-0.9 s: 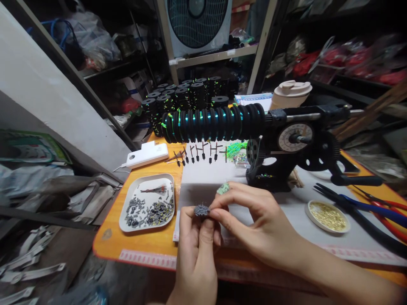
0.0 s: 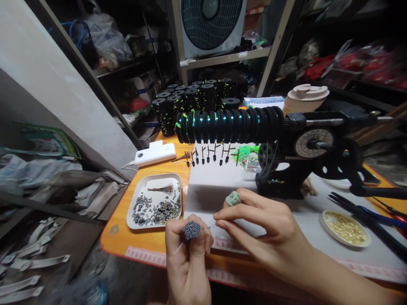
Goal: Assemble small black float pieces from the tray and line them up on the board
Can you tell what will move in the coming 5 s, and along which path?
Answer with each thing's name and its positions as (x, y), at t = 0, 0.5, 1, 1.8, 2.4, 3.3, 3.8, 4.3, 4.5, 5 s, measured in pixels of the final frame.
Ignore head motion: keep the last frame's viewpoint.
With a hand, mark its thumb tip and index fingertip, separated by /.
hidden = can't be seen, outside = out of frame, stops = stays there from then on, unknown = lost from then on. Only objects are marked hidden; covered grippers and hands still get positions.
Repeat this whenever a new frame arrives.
orange-tipped wire bundle: (162, 189) (162, 189) (162, 189) (162, 189) (162, 189) (162, 189) (178, 192) (208, 217) (204, 214) (181, 231)
bunch of dark gray float beads: (192, 230) (203, 225) (180, 215) (162, 240) (202, 175) (139, 203) (152, 204) (185, 243) (184, 239) (156, 251)
bunch of pale green beads: (233, 198) (235, 201) (244, 186) (259, 161) (241, 188) (216, 224) (223, 204) (235, 197) (233, 196) (229, 202)
left hand: (192, 228)/(198, 239) (204, 225)/(207, 233) (193, 215)/(196, 222) (200, 227)/(202, 227) (219, 163)/(227, 154) (160, 196)/(165, 192) (175, 194)/(175, 200) (209, 220)/(209, 227) (209, 220)/(210, 219) (190, 233)/(189, 239)
right hand: (224, 220)/(217, 224) (225, 228)/(217, 230) (234, 211)/(231, 214) (259, 171)/(250, 154) (248, 243)/(243, 255) (216, 243)/(215, 246) (221, 229)/(212, 235) (222, 217)/(215, 220) (224, 220)/(219, 226) (222, 222)/(217, 231)

